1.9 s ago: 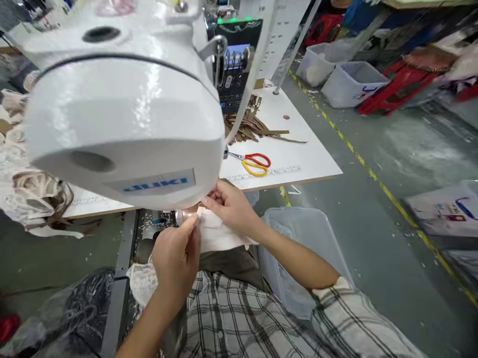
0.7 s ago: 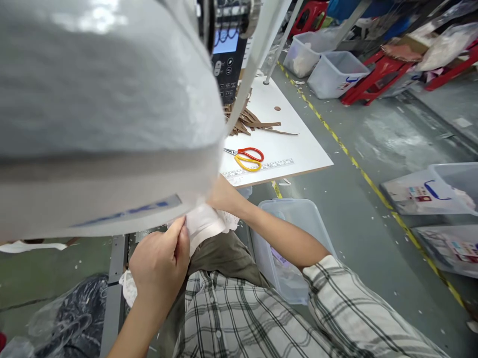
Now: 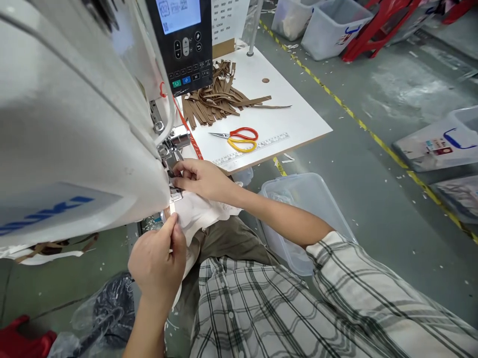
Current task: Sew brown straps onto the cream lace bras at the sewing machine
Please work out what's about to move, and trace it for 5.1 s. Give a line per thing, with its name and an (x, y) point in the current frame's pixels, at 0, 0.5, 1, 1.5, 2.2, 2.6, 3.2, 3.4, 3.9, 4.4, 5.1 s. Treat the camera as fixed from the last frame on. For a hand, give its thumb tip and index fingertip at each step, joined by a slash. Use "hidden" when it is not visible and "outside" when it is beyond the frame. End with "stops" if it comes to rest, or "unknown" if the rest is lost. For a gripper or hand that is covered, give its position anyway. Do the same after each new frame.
cream lace bra with brown straps: (196, 214) (195, 216) (192, 223) (210, 233) (210, 241) (198, 244) (232, 270) (217, 264) (219, 258) (208, 239) (200, 246)
left hand: (174, 228)/(175, 215) (169, 232)/(172, 219) (162, 237)/(165, 223) (199, 260)/(205, 255) (210, 276)/(211, 287) (134, 259)/(138, 260) (218, 246)/(224, 249) (177, 238)/(180, 243) (45, 264)/(45, 271) (144, 250)/(152, 253) (214, 276)/(217, 266)
right hand: (173, 181)/(173, 178) (175, 183)/(174, 182) (179, 188)/(185, 188) (216, 286)/(215, 293) (221, 233)/(211, 228) (254, 228)/(251, 225) (224, 253)/(219, 228) (226, 266)/(231, 264) (247, 247)/(246, 251) (218, 237)/(215, 237) (203, 227)/(209, 231)

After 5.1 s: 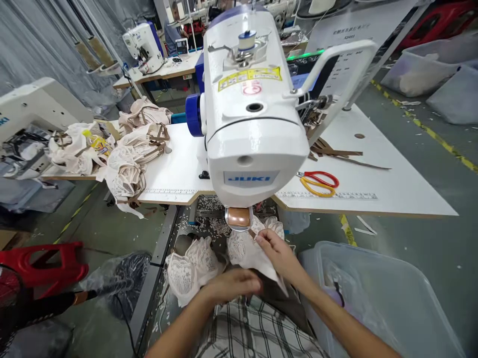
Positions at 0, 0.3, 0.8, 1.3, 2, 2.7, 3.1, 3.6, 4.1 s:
cream lace bra with brown straps: (248, 251) (252, 251) (243, 239) (250, 243) (243, 243) (248, 242) (250, 241) (255, 240) (259, 242)
left hand: (258, 279)/(259, 276) (240, 249)/(259, 246) (252, 253)/(247, 264) (258, 262)/(256, 267) (249, 250)/(246, 246) (257, 261)/(255, 265) (254, 255)/(250, 257) (264, 263)/(262, 252) (265, 264)/(256, 267)
right hand: (258, 236)/(259, 243) (249, 243)/(251, 246) (254, 261)/(255, 247) (260, 265)/(262, 261) (255, 252)/(249, 249) (260, 263)/(258, 265) (271, 254)/(265, 252) (273, 259)/(277, 259) (274, 266)/(271, 264)

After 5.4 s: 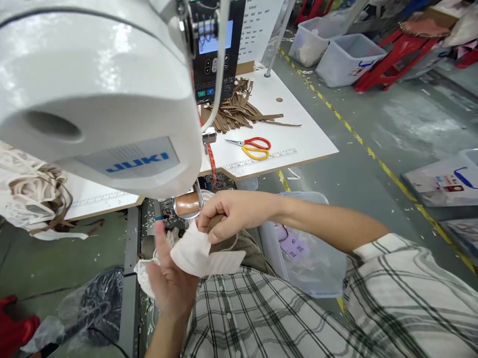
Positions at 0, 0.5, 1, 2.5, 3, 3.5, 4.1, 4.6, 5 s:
cream lace bra with brown straps: (197, 251) (172, 215) (174, 213) (178, 215) (191, 215) (195, 215) (200, 210) (193, 213) (227, 224)
left hand: (145, 264)/(158, 225) (190, 231)/(192, 211) (195, 229)/(194, 206) (193, 225)/(186, 203) (198, 220)/(185, 201) (200, 220)/(185, 199) (202, 220)/(185, 197) (206, 228)/(173, 199) (229, 261)/(217, 233)
right hand: (211, 240)/(207, 240) (198, 207)/(213, 197) (200, 198)/(196, 201) (186, 178)/(182, 173) unknown

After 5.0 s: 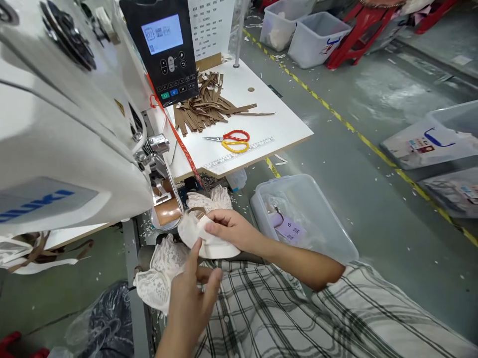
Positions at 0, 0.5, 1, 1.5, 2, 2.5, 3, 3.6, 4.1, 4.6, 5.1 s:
cream lace bra with brown straps: (205, 232) (202, 221) (193, 231) (187, 231) (196, 222) (180, 236) (185, 234) (177, 243) (179, 241) (172, 241) (193, 234)
red and yellow scissors: (232, 140) (232, 140) (232, 140) (232, 140) (232, 140) (236, 204) (217, 243) (222, 248) (215, 248) (226, 162) (226, 145)
left hand: (214, 268)/(199, 240) (195, 240)/(198, 258) (187, 242)/(194, 247) (185, 243)/(193, 248) (184, 235)/(187, 244) (166, 243)/(175, 244) (174, 245)/(180, 252) (164, 249)/(171, 257) (166, 248)/(172, 256) (160, 247)/(168, 258) (185, 261)/(185, 244)
right hand: (203, 227)/(203, 232) (202, 241)/(207, 244) (191, 243)/(187, 232) (190, 240)/(190, 236) (220, 168)/(215, 165) (233, 210)/(226, 199) (215, 254)/(205, 241) (220, 268)/(206, 247) (206, 259)/(195, 247) (222, 182)/(217, 171) (197, 215)/(204, 215)

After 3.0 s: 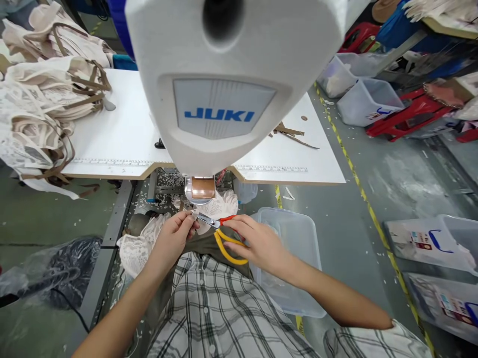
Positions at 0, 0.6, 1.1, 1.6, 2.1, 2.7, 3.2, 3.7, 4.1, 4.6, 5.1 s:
cream lace bra with brown straps: (209, 212) (202, 215) (200, 216) (200, 212) (214, 215) (208, 219) (193, 193) (201, 198) (202, 197) stops
red and yellow scissors: (226, 234) (227, 241) (219, 239) (256, 168) (264, 152) (273, 135) stops
left hand: (197, 216)/(198, 225) (190, 215)/(189, 226) (188, 216)/(188, 226) (188, 211)/(190, 225) (203, 235)/(202, 221) (217, 265)/(186, 211) (208, 220)/(203, 193) (205, 211)/(197, 187) stops
right hand: (229, 241)/(223, 226) (230, 256)/(223, 232) (219, 242)/(212, 227) (260, 181)/(257, 170) (225, 200)/(229, 203) (222, 199)/(221, 202) (215, 165)/(211, 164) (210, 159)/(208, 162) unknown

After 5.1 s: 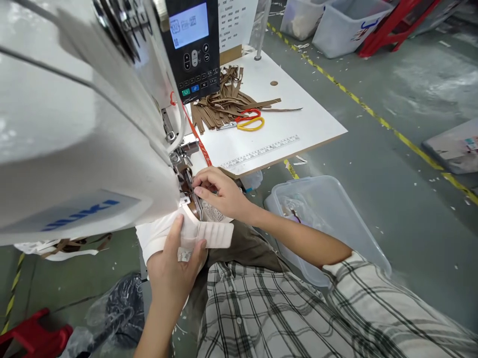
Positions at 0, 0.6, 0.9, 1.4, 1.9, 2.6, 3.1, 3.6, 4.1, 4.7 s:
cream lace bra with brown straps: (190, 229) (184, 230) (190, 230) (235, 236) (224, 238) (228, 242) (257, 219) (220, 220) (210, 231) (180, 265)
cream lace bra with brown straps: hidden hidden hidden hidden hidden hidden (167, 285) (172, 276) (157, 307) outside
left hand: (200, 240)/(181, 219) (197, 238)/(165, 214) (210, 251)/(173, 224) (231, 271)/(221, 244) (221, 262)/(227, 262) (225, 264)/(212, 254) (188, 237)/(188, 221) (179, 266)/(174, 259) (159, 315)/(166, 329) (275, 344)/(288, 343)
right hand: (197, 190)/(195, 189) (199, 202)/(199, 200) (207, 228)/(210, 211) (238, 232)/(236, 237) (239, 258)/(241, 262) (234, 243)/(239, 244) (396, 172)/(358, 185) (238, 227)/(232, 202) unknown

